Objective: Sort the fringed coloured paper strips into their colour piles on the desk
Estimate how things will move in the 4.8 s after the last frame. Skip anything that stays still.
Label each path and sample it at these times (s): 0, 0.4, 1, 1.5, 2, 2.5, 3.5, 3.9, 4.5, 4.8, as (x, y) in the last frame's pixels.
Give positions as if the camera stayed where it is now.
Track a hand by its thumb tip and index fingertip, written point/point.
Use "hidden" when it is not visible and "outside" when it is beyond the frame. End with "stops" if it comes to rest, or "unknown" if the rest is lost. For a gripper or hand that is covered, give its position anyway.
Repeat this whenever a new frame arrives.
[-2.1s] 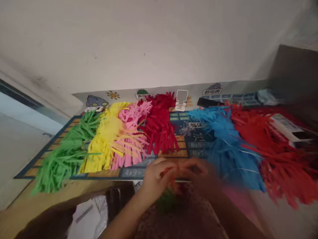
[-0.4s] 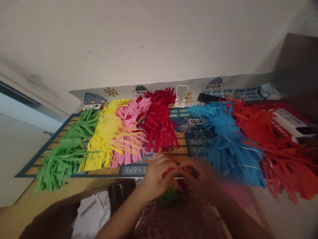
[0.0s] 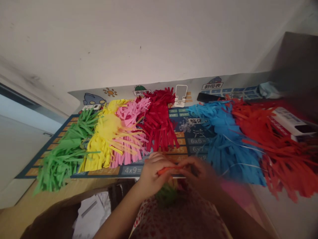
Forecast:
orange paper tassel: (172, 173) (171, 174) (171, 172) (173, 176) (167, 182) (176, 174) (176, 175) (176, 178) (176, 181) (178, 184)
left hand: (174, 169)/(176, 169) (176, 167)/(177, 168) (178, 166)/(177, 170) (180, 170)/(179, 171) (172, 163)/(171, 163) (175, 162)/(182, 158) (180, 160)/(184, 162) (182, 163)/(185, 163) (183, 165)/(186, 164) (183, 168)/(184, 169)
right hand: (179, 169)/(179, 167) (180, 168)/(180, 167) (183, 166)/(181, 168) (181, 167)/(180, 173) (179, 163)/(177, 164) (184, 158)/(180, 161) (188, 159)/(183, 160) (187, 162)/(183, 163) (188, 165)/(184, 167) (189, 165)/(185, 165)

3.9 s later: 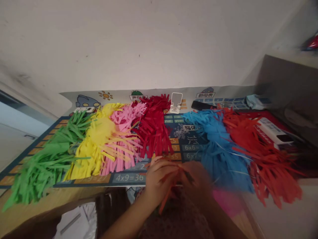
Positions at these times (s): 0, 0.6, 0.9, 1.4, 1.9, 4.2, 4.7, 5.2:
orange paper tassel: (169, 186) (170, 189) (172, 192) (170, 185) (170, 191) hidden hidden hidden
blue fringed paper piece: hidden hidden hidden hidden hidden hidden (213, 125) (220, 129)
thin white string: (233, 172) (233, 172) (233, 172) (221, 161) (227, 144) (246, 173) stops
left hand: (176, 170)/(179, 170) (177, 172)/(180, 171) (177, 175)/(178, 176) (178, 171)/(181, 171) (177, 165)/(175, 161) unknown
right hand: (182, 169)/(177, 170) (182, 172)/(179, 174) (183, 172)/(179, 172) (218, 145)/(219, 145) (230, 145)/(226, 146) unknown

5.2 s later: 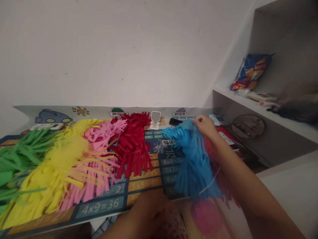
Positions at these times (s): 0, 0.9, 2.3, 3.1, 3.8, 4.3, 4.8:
blue fringed paper piece: (191, 143) (138, 174) (157, 163) (148, 171) stops
left hand: (168, 210)/(172, 201) (131, 206)/(138, 188) (138, 176)/(145, 167) (140, 172)/(141, 176) (140, 168)/(137, 167) (145, 178)/(145, 173) (140, 174)/(141, 176)
right hand: (192, 121)/(193, 125) (144, 201)/(142, 203) (165, 168)/(165, 161) (156, 169)/(156, 172) (157, 165)/(158, 163) (153, 171)/(155, 175) (154, 171)/(155, 173)

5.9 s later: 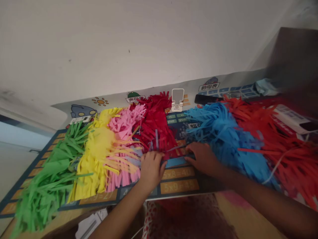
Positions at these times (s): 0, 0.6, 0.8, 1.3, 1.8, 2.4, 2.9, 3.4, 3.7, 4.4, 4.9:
blue fringed paper piece: (175, 162) (174, 160) (176, 164) (177, 164) (176, 163) (175, 163) (177, 162) (175, 163) (175, 164) (178, 208) (177, 213)
left hand: (165, 161)/(165, 158) (169, 164)/(169, 165) (166, 168)/(166, 170) (165, 165)/(163, 168) (166, 166)/(169, 166) (170, 165)/(169, 165) (164, 162)/(164, 163) (173, 167)/(173, 167) (174, 167)/(175, 166) (173, 199)/(180, 195) (176, 198)/(181, 191)
right hand: (186, 157)/(186, 155) (179, 161)/(180, 161) (186, 163)/(185, 164) (189, 159)/(190, 160) (186, 162)/(185, 163) (182, 162)/(181, 161) (187, 159)/(189, 158) (181, 163)/(181, 165) (179, 166)/(179, 169) (177, 198)/(180, 192) (176, 187)/(180, 187)

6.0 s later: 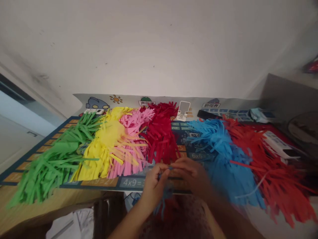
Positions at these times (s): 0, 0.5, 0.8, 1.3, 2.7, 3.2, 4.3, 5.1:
blue fringed paper piece: (163, 193) (177, 180) (179, 181) (182, 181) (174, 190) (185, 184) (190, 198) (196, 192)
left hand: (168, 169)/(170, 172) (176, 178)/(179, 180) (176, 180)/(178, 182) (180, 182)/(183, 184) (181, 174)/(181, 178) (183, 177)/(189, 175) (195, 175)/(192, 175) (197, 176)/(195, 176)
right hand: (175, 168)/(170, 167) (183, 177)/(182, 177) (186, 178)/(184, 177) (188, 180)/(184, 179) (187, 176)/(182, 175) (191, 175)/(185, 176) (198, 178)/(195, 182) (234, 163)/(228, 162)

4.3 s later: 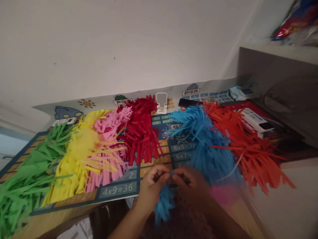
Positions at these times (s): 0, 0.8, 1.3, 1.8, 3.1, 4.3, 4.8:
blue fringed paper piece: (164, 199) (171, 191) (168, 188) (158, 214) (136, 209) (155, 196) hidden
thin white string: (236, 166) (236, 165) (237, 164) (178, 164) (180, 160) (173, 174) hidden
left hand: (169, 174)/(167, 174) (171, 175)/(171, 174) (170, 177)/(171, 176) (171, 186)/(170, 186) (146, 183)/(147, 183) (163, 192)/(161, 193) unknown
right hand: (174, 175)/(171, 180) (208, 152)/(204, 152) (249, 145)/(247, 149) (176, 169)/(174, 174) (178, 167)/(177, 170) (178, 161)/(177, 166) unknown

